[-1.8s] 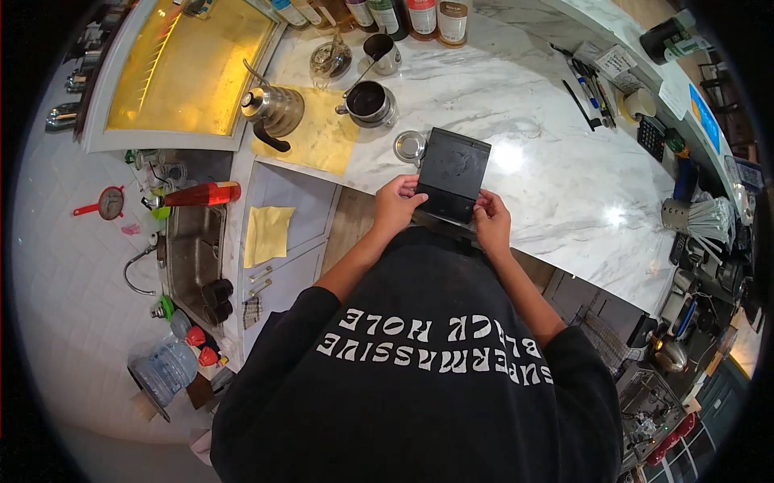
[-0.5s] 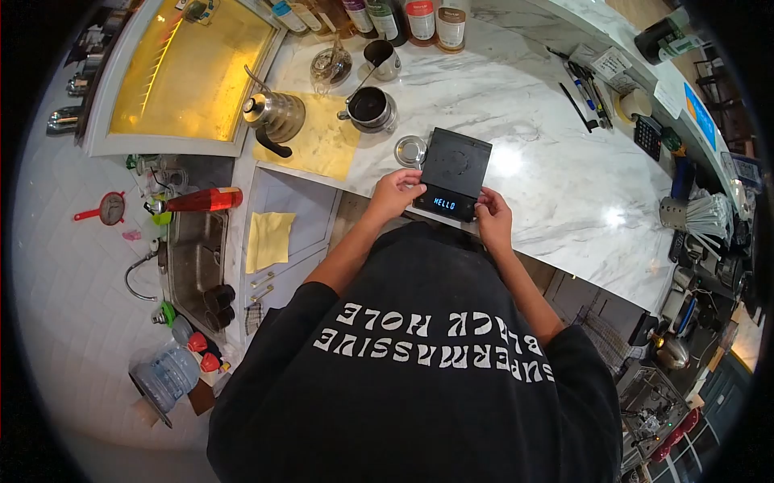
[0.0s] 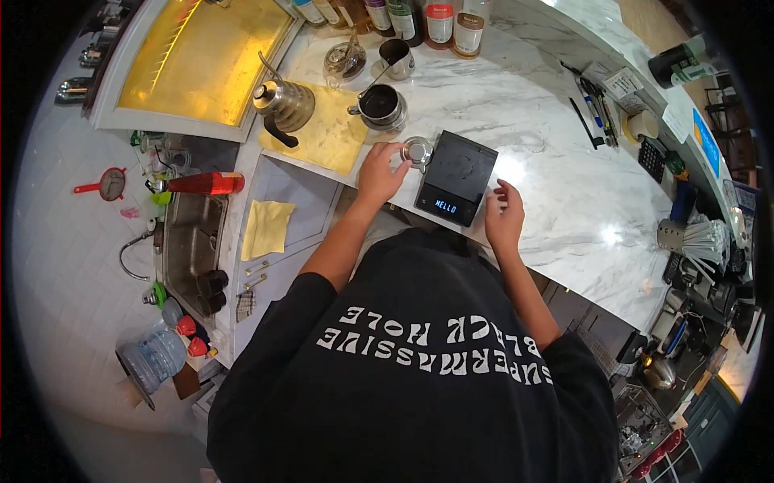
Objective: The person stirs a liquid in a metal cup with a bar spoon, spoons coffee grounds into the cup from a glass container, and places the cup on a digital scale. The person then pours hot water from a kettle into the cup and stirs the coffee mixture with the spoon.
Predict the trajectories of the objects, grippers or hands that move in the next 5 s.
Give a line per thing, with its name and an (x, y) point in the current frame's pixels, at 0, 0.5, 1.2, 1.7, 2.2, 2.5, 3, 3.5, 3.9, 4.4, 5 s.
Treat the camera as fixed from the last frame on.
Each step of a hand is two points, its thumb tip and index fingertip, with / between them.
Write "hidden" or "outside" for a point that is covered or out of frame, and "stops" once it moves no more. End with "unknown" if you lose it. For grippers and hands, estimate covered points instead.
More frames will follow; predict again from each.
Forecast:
black digital scale: (457, 178) (457, 178) (457, 178) (457, 178) (457, 178) (457, 178) (454, 177) (425, 168) (410, 160) stops
small round metal lid: (417, 152) (412, 151) (381, 183) (439, 119) (441, 87) stops
metal coffee filter cup with handle: (381, 107) (381, 107) (381, 107) (381, 107) (381, 107) (381, 107) (381, 107) (381, 107) (383, 108) (381, 126) (438, 156)
left hand: (409, 163)/(403, 148) (356, 181)/(351, 166) (327, 176)/(329, 163) (327, 168)/(327, 154) (337, 168)/(336, 154) (354, 167)/(353, 155) (412, 178)/(413, 159) (380, 173)/(380, 155) (327, 161)/(327, 151) (329, 165)/(328, 154) (357, 169)/(355, 156)
right hand: (490, 195)/(498, 181) (409, 164)/(419, 146) (376, 201)/(384, 178) (440, 127)/(446, 119) (447, 98)/(446, 84) (451, 100)/(449, 81) (473, 194)/(488, 183) (445, 179)/(468, 161) (374, 137)/(406, 86) (376, 152)/(397, 98) (419, 176)/(461, 131)

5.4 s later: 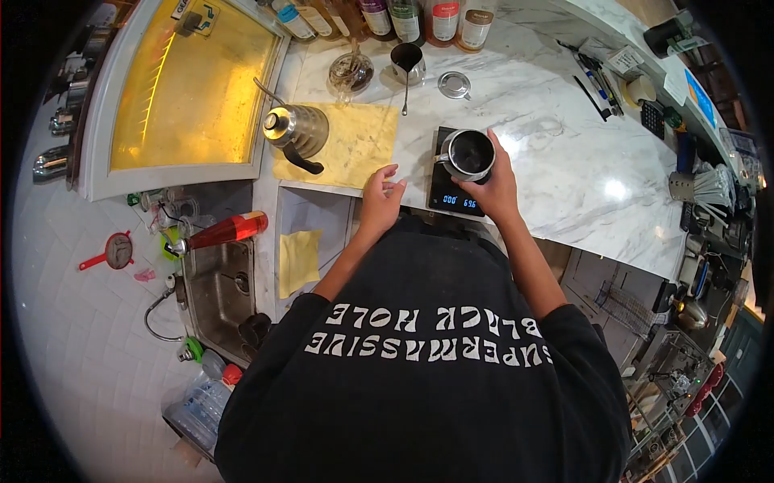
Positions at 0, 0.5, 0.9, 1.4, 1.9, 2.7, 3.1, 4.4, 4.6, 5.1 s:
metal coffee filter cup with handle: (468, 155) (464, 154) (447, 143) stops
long twisted bar spoon: (406, 87) (406, 87) (406, 87) (406, 87) (428, 42) stops
round glass jar of coffee grounds: (351, 72) (351, 72) (351, 72) (351, 72) (351, 72) (350, 77) (346, 87) (421, 123) (421, 121) (386, 118)
short metal spoon: (354, 60) (354, 60) (354, 60) (354, 60) (354, 60) (354, 60) (354, 60) (461, 148) (465, 143) (487, 146)
left hand: (404, 183)/(395, 167) (427, 176)/(425, 159) (412, 167)/(407, 152) (373, 170)/(367, 157) (362, 161)/(355, 149) (348, 96)/(350, 103) (339, 110)/(350, 115) (398, 170)/(399, 175) (399, 167)/(400, 174) (366, 162)/(377, 164)
right hand: (458, 181)/(492, 130) (489, 204)/(491, 171) (478, 189)/(480, 162) (427, 94)/(412, 76) (426, 37)/(424, 38) (458, 51)/(461, 54) (500, 80)/(499, 74) (479, 135)/(465, 129) (498, 132)/(483, 126) (516, 149)/(508, 140)

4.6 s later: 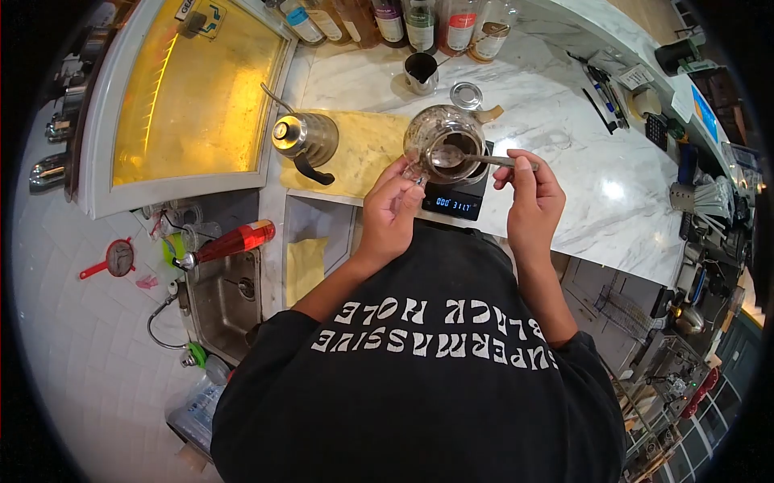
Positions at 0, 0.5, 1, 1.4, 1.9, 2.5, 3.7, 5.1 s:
round glass jar of coffee grounds: (444, 142) (406, 136) (432, 138) (440, 141) (415, 128) (436, 138) (417, 134) (381, 79)
short metal spoon: (479, 158) (500, 161) (468, 159) (476, 166) (508, 161) (467, 169) (457, 137) (386, 67)
left hand: (421, 188)/(420, 194) (385, 179)/(395, 181) (407, 187)/(408, 191) (415, 190)/(413, 191) (393, 175)/(397, 179) (411, 187)/(408, 188) (386, 171)/(398, 176) (367, 122)/(359, 116)
right hand: (521, 159)/(506, 151) (535, 173)/(527, 163) (498, 179)/(492, 165) (503, 171)/(492, 160) (539, 174)/(533, 162) (484, 180)/(476, 168) (493, 149)/(486, 135) (525, 161)/(529, 137)

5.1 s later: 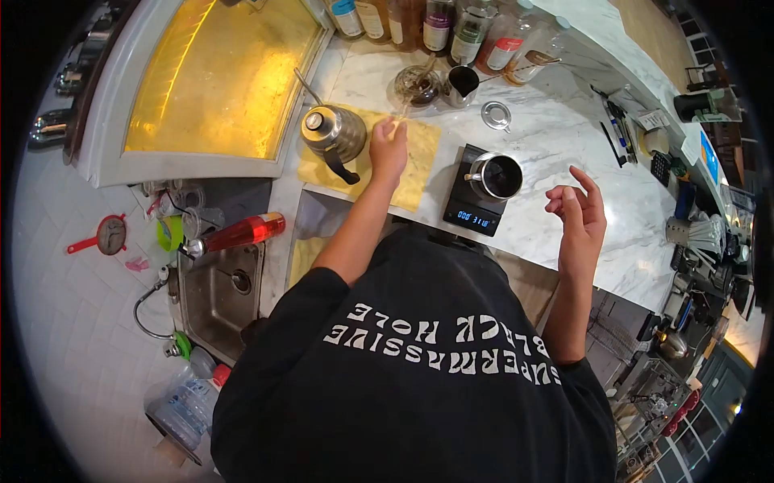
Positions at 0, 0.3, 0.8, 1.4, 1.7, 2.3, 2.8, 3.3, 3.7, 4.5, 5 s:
steel gooseneck kettle: (334, 133) (334, 133) (330, 133) (351, 169) (424, 238) (571, 262) (578, 256) (587, 256) (583, 260) (590, 260) (596, 259)
left hand: (399, 126)/(390, 119) (376, 209)/(377, 205) (330, 232)/(332, 227) (337, 227)/(338, 221) (360, 223)/(361, 218) (416, 221)/(416, 215) (439, 212)/(437, 204) (441, 214)/(440, 205) (450, 216)/(448, 208) (446, 217)/(443, 209) (442, 219)/(440, 211)
right hand: (566, 191)/(568, 169) (503, 178)/(502, 156) (324, 155)/(331, 169) (378, 188)/(392, 211) (468, 266)/(472, 274) (599, 294)/(601, 315) (604, 276)/(606, 299) (613, 277)/(613, 295) (610, 278)/(613, 299) (614, 280)/(619, 297) (622, 278)/(624, 296)

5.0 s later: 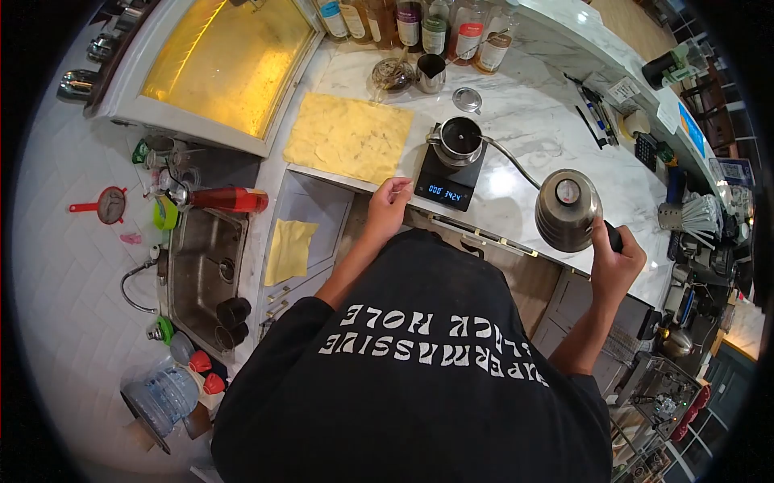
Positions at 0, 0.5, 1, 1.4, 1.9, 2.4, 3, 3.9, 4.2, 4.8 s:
steel gooseneck kettle: (568, 210) (553, 210) (554, 213) (557, 206) (546, 207) (559, 213) (558, 210) (546, 214) (548, 210) (530, 213)
left hand: (410, 187)/(409, 182) (411, 191)/(411, 185) (405, 192)/(405, 188) (407, 192)/(407, 187) (408, 193)/(408, 188) (407, 195)/(407, 190) (406, 200)/(407, 196) (406, 202)/(406, 197) (401, 199)/(402, 194) (392, 182)/(394, 178)
right hand: (599, 219)/(605, 243) (585, 215)/(590, 239) (585, 219)/(591, 242) (588, 213)/(593, 238) (575, 212)/(584, 237) (588, 219)/(595, 245) (586, 218)/(593, 241) (580, 221)/(581, 240) (580, 219)/(581, 239) (573, 228)/(570, 251)

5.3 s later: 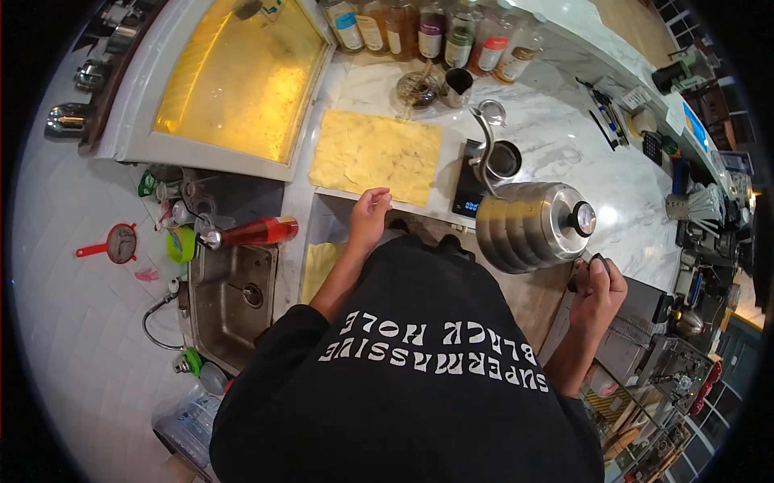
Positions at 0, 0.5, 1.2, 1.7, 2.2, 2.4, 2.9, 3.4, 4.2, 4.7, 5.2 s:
long twisted bar spoon: (495, 71) (495, 71) (495, 71) (495, 71) (495, 71) (497, 70) (498, 79) (594, 152) (568, 177) stops
steel gooseneck kettle: (532, 226) (380, 140) (351, 142) stops
left hand: (387, 195)/(388, 190) (331, 201)/(334, 197) (324, 217)/(326, 213) (347, 197)/(347, 190) (437, 162)/(436, 152) (443, 163)/(440, 154) (446, 162)/(444, 154) (458, 164)/(456, 154) (473, 163)/(473, 159) stops
right hand: (596, 260)/(588, 279) (416, 153)/(416, 180) (354, 164)/(358, 175) (422, 179)/(428, 161) (525, 82)/(529, 83) (503, 61)/(511, 65) (509, 78)/(503, 80) (632, 174)/(617, 163) (582, 188)/(582, 182) stops

